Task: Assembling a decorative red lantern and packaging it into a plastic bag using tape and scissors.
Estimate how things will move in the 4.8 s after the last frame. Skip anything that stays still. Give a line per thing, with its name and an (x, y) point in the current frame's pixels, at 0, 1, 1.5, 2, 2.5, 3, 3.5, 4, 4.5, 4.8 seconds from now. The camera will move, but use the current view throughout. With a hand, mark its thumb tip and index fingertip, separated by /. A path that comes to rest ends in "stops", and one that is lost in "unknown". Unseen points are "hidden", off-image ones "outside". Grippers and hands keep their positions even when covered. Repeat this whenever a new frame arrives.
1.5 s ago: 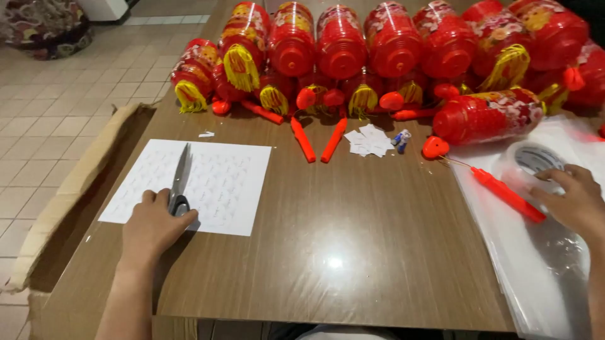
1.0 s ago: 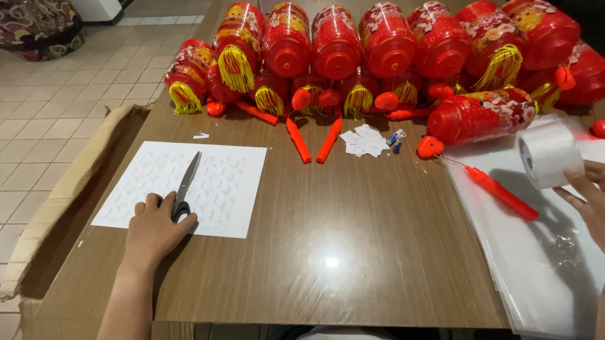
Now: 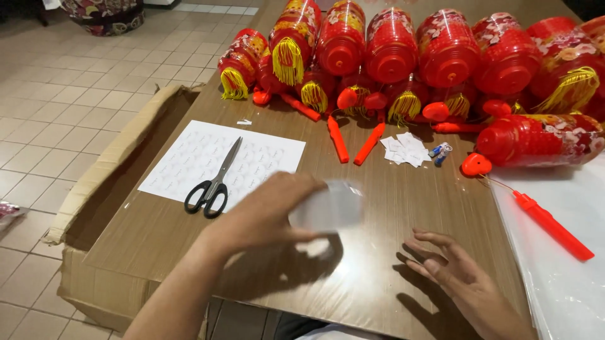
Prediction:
roll of clear tape: (328, 208) (271, 145) stops
red lantern with yellow tassel: (542, 140) (542, 140) (546, 141) (543, 162) (537, 203) stops
red lantern handle tube: (556, 229) (556, 229) outside (523, 197) (379, 203) (375, 199) (382, 209) (371, 203) (369, 206) (357, 219)
red handle cap: (522, 199) (522, 199) outside (516, 196) (397, 217) (390, 206) (395, 219) (391, 210) (387, 212) (382, 222)
left hand: (320, 239)/(328, 196) (288, 168)/(284, 145) (284, 156)/(276, 134) (277, 149)/(270, 130) (370, 223)/(376, 191) (358, 227)/(370, 197) (376, 221)/(375, 207) (372, 222)/(372, 208) (366, 223)/(368, 208) (363, 241)/(362, 240)
right hand: (429, 262)/(414, 238) (562, 232)/(574, 223) outside unknown

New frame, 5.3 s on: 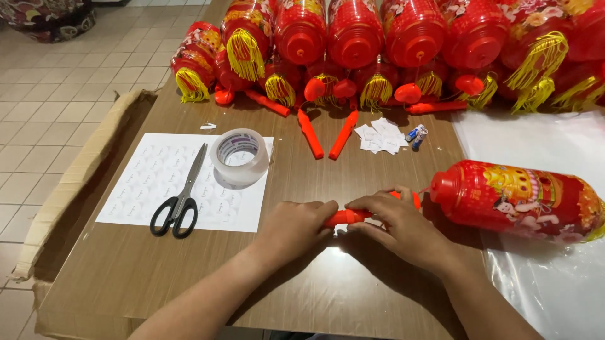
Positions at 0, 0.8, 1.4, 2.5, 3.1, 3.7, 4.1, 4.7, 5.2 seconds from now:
red lantern handle tube: (334, 218) (334, 223) (305, 177) (457, 181) (451, 170) (427, 175) (478, 172) (452, 169) (378, 205)
red handle cap: (357, 215) (359, 221) (372, 198) (367, 197) (367, 197) (367, 197) (367, 197) (367, 197) hidden
small blue and silver battery: (419, 140) (419, 140) (419, 140) (419, 140) (430, 112) (431, 135) hidden hidden hidden
small blue and silver battery: (414, 133) (414, 133) (414, 133) (414, 133) (414, 133) hidden hidden (425, 103) (382, 172)
left hand: (329, 233)/(334, 212) (328, 237)/(339, 217) (313, 190)/(308, 170) (392, 155)/(390, 150) (434, 108)/(436, 97) (437, 153)/(444, 141) (427, 124)/(424, 120) (430, 111)/(428, 100) (383, 175)/(385, 155)
right hand: (352, 228)/(347, 211) (354, 232)/(354, 218) (378, 206)/(373, 187) (458, 155)/(440, 176) (427, 160)/(434, 167) (413, 173)/(410, 177) (465, 155)/(458, 165) (436, 159)/(432, 172) (368, 203)/(362, 202)

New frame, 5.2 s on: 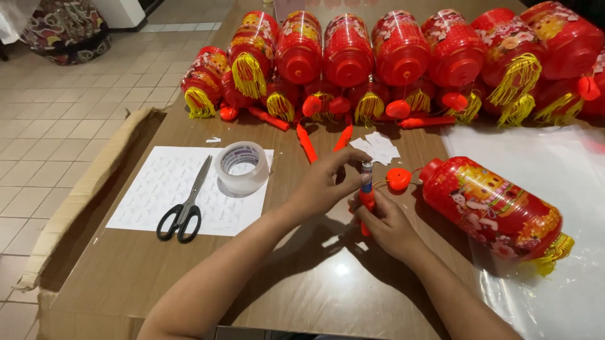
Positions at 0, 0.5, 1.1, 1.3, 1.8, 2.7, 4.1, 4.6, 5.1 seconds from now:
red lantern handle tube: (367, 208) (363, 209) (311, 200) (323, 194) (333, 208) (335, 212) (342, 215) stops
small blue and silver battery: (367, 176) (363, 193) (322, 175) (332, 186) hidden hidden hidden hidden hidden
left hand: (368, 178)/(370, 161) (361, 214)/(363, 185) (322, 183)/(329, 174) (334, 197)/(340, 189) (337, 217)/(339, 204) (338, 220)/(340, 208) (344, 222)/(343, 210) stops
right hand: (358, 206)/(352, 205) (356, 208)/(347, 205) (365, 211)/(351, 194) (357, 209)/(353, 194) (355, 218)/(354, 204) (349, 223)/(349, 213) (350, 225)/(352, 217) (351, 220)/(349, 219) (349, 226)/(352, 218)

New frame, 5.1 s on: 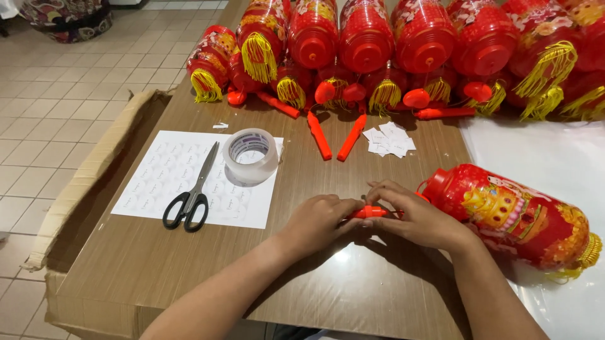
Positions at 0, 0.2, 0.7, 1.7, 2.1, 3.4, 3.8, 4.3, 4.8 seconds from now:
red handle cap: (376, 212) (370, 212) (378, 204) (377, 199) (376, 202) stops
left hand: (360, 220)/(358, 207) (363, 221)/(361, 209) (366, 216)/(368, 209) (362, 214)/(367, 210) (363, 212)/(361, 214) (358, 217)/(353, 215) stops
right hand: (366, 223)/(369, 215) (369, 214)/(366, 217) (372, 208)/(375, 213) (376, 196)/(381, 202) (369, 203)/(376, 206) (368, 207)/(370, 217) (368, 214)/(368, 211) (367, 218)/(366, 210) (366, 222)/(366, 202)

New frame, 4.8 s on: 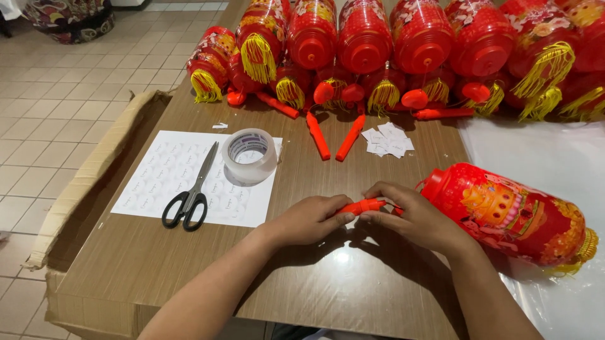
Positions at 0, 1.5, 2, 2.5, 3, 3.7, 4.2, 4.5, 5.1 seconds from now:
red lantern with yellow tassel: (505, 212) (505, 212) (505, 212) (505, 212) (505, 212) (490, 196) (479, 186) (478, 186) (464, 177)
red lantern handle tube: (349, 209) (330, 178) (329, 178) (327, 188) (331, 193) (337, 200) stops
red handle cap: (372, 205) (351, 180) (348, 181) (351, 186) (359, 187) (361, 197) (360, 194) (361, 196) (366, 192)
left hand: (354, 213)/(349, 215) (312, 179)/(327, 165) (317, 179)/(328, 166) (326, 197)/(335, 173) (342, 204)/(349, 183) (335, 204)/(349, 200) (334, 201)/(348, 200) (334, 202)/(349, 200) (341, 209)/(348, 189)
right hand: (364, 221)/(364, 201) (387, 191)/(383, 182) (383, 192)/(383, 187) (388, 197)/(382, 195) (387, 197)/(378, 194) (400, 203)/(384, 222) (401, 211)/(381, 218) (399, 208)/(385, 221) (388, 203)/(381, 189)

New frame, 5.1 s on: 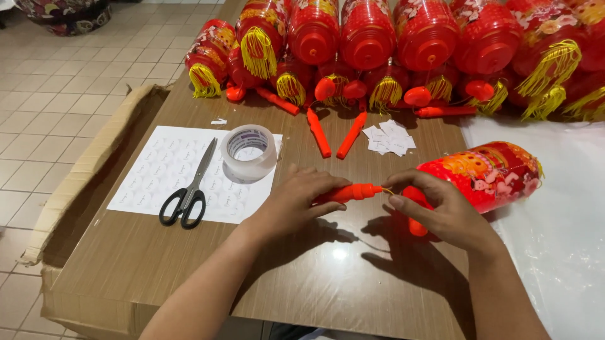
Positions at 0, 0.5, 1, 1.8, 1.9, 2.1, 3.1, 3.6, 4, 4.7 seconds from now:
red lantern with yellow tassel: (477, 179) (462, 169) stops
red lantern handle tube: (338, 195) (355, 202) (341, 217) (342, 220) (342, 220) (339, 219) (336, 220) (342, 217) (334, 202) (359, 195)
red handle cap: (370, 191) (377, 199) (375, 210) (380, 211) (380, 212) (379, 212) (374, 214) (380, 210) (396, 201) (368, 240)
small blue and silver battery: hidden hidden hidden hidden hidden hidden hidden hidden (365, 187) (349, 194)
left hand: (344, 208)/(351, 188) (358, 212)/(360, 195) (351, 210)/(360, 222) (357, 207)/(365, 224) (356, 204)/(362, 224) (357, 201)/(360, 224) (353, 205)/(352, 226) (357, 210)/(361, 226) (344, 189)/(351, 206) (359, 208)/(361, 183)
right hand: (392, 203)/(384, 188) (372, 205)/(367, 204) (377, 224)/(372, 206) (377, 224)/(374, 211) (377, 225)/(374, 212) (376, 225)/(375, 211) (373, 228)/(375, 213) (374, 217)/(369, 206) (389, 214)/(383, 199) (364, 208)/(357, 185)

